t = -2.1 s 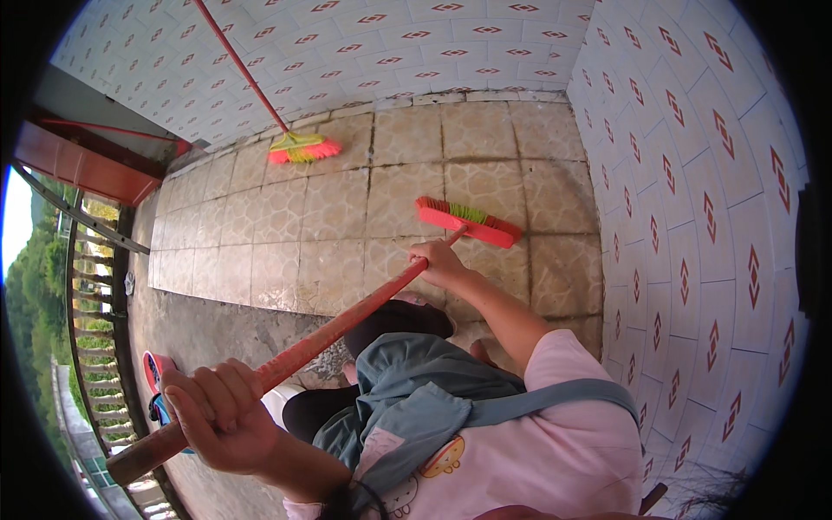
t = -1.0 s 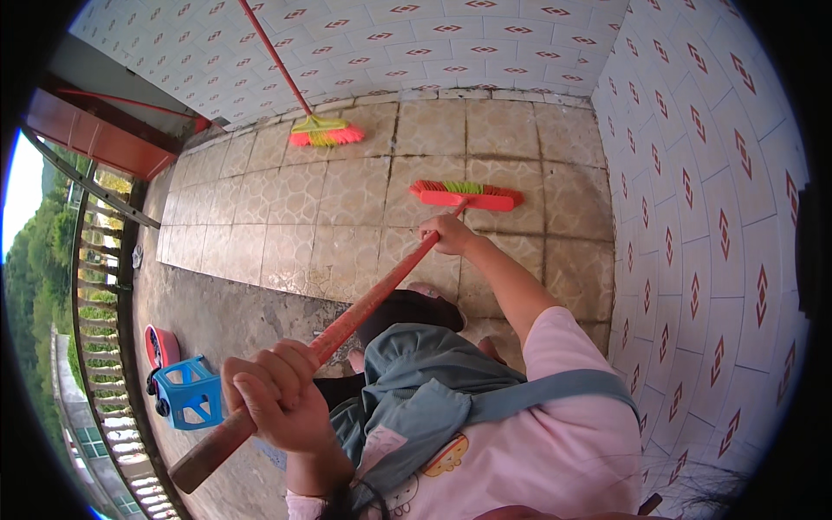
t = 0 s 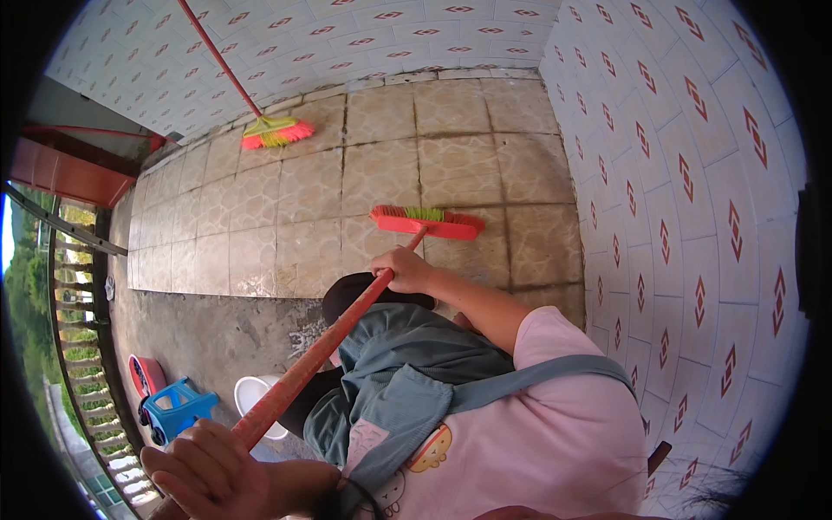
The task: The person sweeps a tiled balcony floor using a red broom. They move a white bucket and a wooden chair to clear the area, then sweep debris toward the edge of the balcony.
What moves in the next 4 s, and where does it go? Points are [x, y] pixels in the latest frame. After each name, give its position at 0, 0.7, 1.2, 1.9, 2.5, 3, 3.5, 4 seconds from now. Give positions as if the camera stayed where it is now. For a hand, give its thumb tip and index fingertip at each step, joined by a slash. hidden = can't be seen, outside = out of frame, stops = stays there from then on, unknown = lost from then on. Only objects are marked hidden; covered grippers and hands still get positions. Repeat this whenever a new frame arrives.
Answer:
red long-handled scrub broom: [369, 295] [408, 303] [339, 311] [286, 323] [352, 274] [256, 310] [357, 269] [333, 296]
left hand: [156, 466]/[200, 482] [202, 397]/[238, 419] [149, 441]/[182, 455] [158, 466]/[191, 477] [192, 364]/[217, 378] [144, 447]/[176, 461] [208, 351]/[231, 365] [166, 426]/[198, 442]
right hand: [384, 277]/[382, 275] [443, 269]/[442, 269] [381, 276]/[378, 278] [330, 286]/[327, 286] [408, 233]/[406, 234] [296, 286]/[294, 286] [410, 230]/[409, 230] [371, 262]/[372, 262]

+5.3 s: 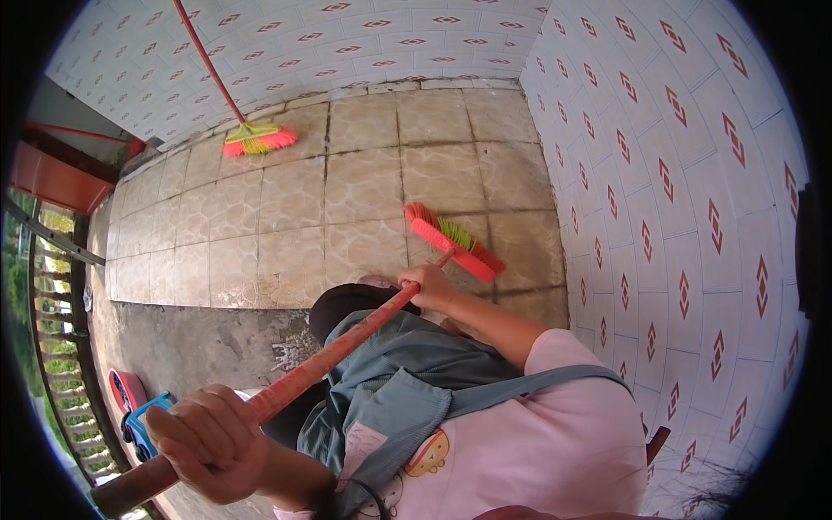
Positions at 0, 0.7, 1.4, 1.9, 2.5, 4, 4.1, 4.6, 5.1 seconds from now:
red long-handled scrub broom: [389, 309] [436, 310] [451, 280] [483, 345] [476, 265] [462, 331] [453, 329] [358, 284] [381, 303]
left hand: [158, 444]/[196, 450] [288, 407]/[307, 419] [308, 382]/[320, 395] [373, 275]/[367, 304] [319, 427]/[331, 420] [165, 407]/[206, 369] [159, 440]/[216, 428] [196, 393]/[223, 399] [179, 416]/[222, 432]
right hand: [404, 286]/[404, 285] [459, 274]/[459, 271] [464, 253]/[464, 251] [503, 357]/[504, 352] [460, 257]/[462, 253] [451, 326]/[453, 321] [444, 317]/[444, 313] [400, 247]/[393, 243] [427, 284]/[421, 286]

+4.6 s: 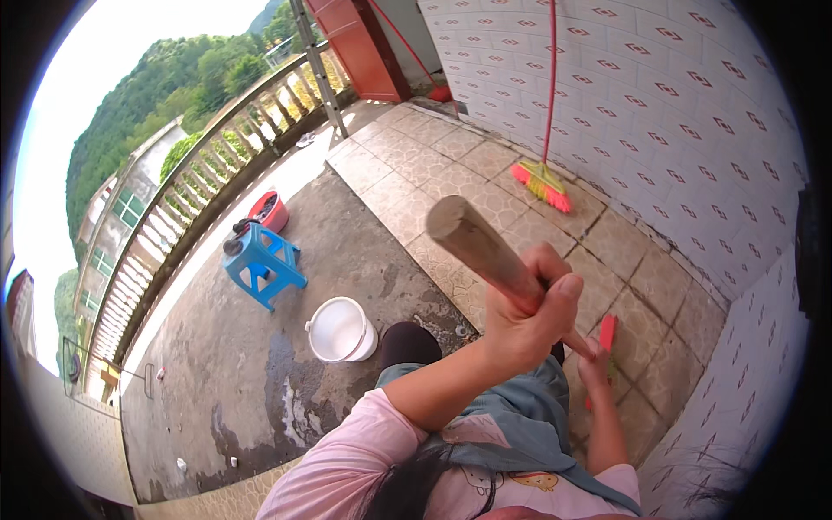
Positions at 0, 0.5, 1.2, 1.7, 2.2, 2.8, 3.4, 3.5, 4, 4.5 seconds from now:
red long-handled scrub broom: [567, 334] [570, 356] [563, 316] [569, 345] [530, 313] [518, 361] [460, 335] [471, 342] [477, 305] [473, 307]
left hand: [570, 277]/[556, 293] [558, 274]/[531, 305] [551, 199]/[536, 223] [542, 244]/[528, 271] [485, 217]/[476, 240] [448, 269]/[443, 290] [287, 347]/[309, 350] [298, 326]/[318, 345] [347, 281]/[359, 308] [325, 248]/[336, 277]
right hand: [582, 347]/[580, 340] [571, 385]/[567, 383] [550, 353]/[547, 350] [571, 385]/[575, 372] [534, 333]/[529, 329] [553, 392]/[551, 391] [475, 343]/[479, 331] [493, 351]/[496, 342] [499, 313]/[498, 312] [500, 324]/[500, 325]

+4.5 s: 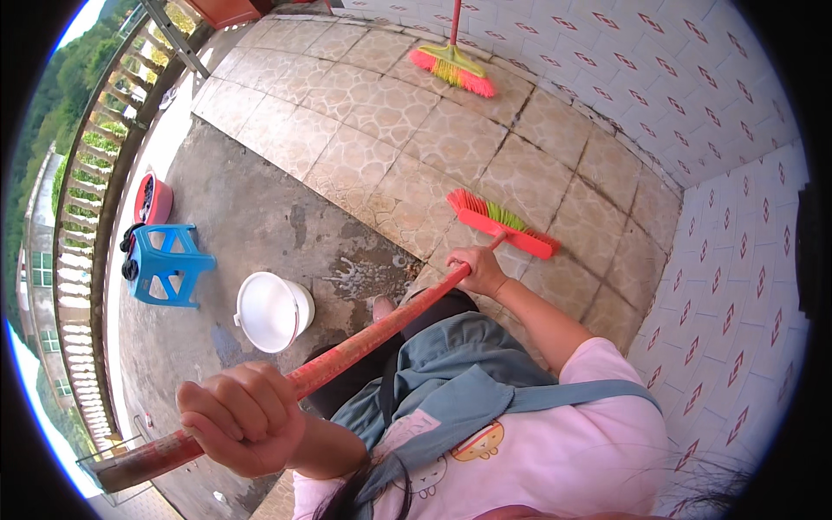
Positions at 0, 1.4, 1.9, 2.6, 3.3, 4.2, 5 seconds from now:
red long-handled scrub broom: [433, 295] [492, 172] [476, 306] [531, 294] [467, 284] [493, 297] [497, 318]
left hand: [183, 408]/[232, 429] [437, 297]/[437, 296] [449, 297]/[432, 279] [539, 244]/[529, 242] [474, 231]/[464, 239] [511, 236]/[499, 241] [511, 252]/[500, 256]
right hand: [454, 265]/[453, 266] [516, 127]/[499, 110] [521, 340]/[525, 285] [624, 491]/[624, 467] [556, 431]/[550, 425] [505, 469]/[493, 468] [526, 506]/[518, 499]

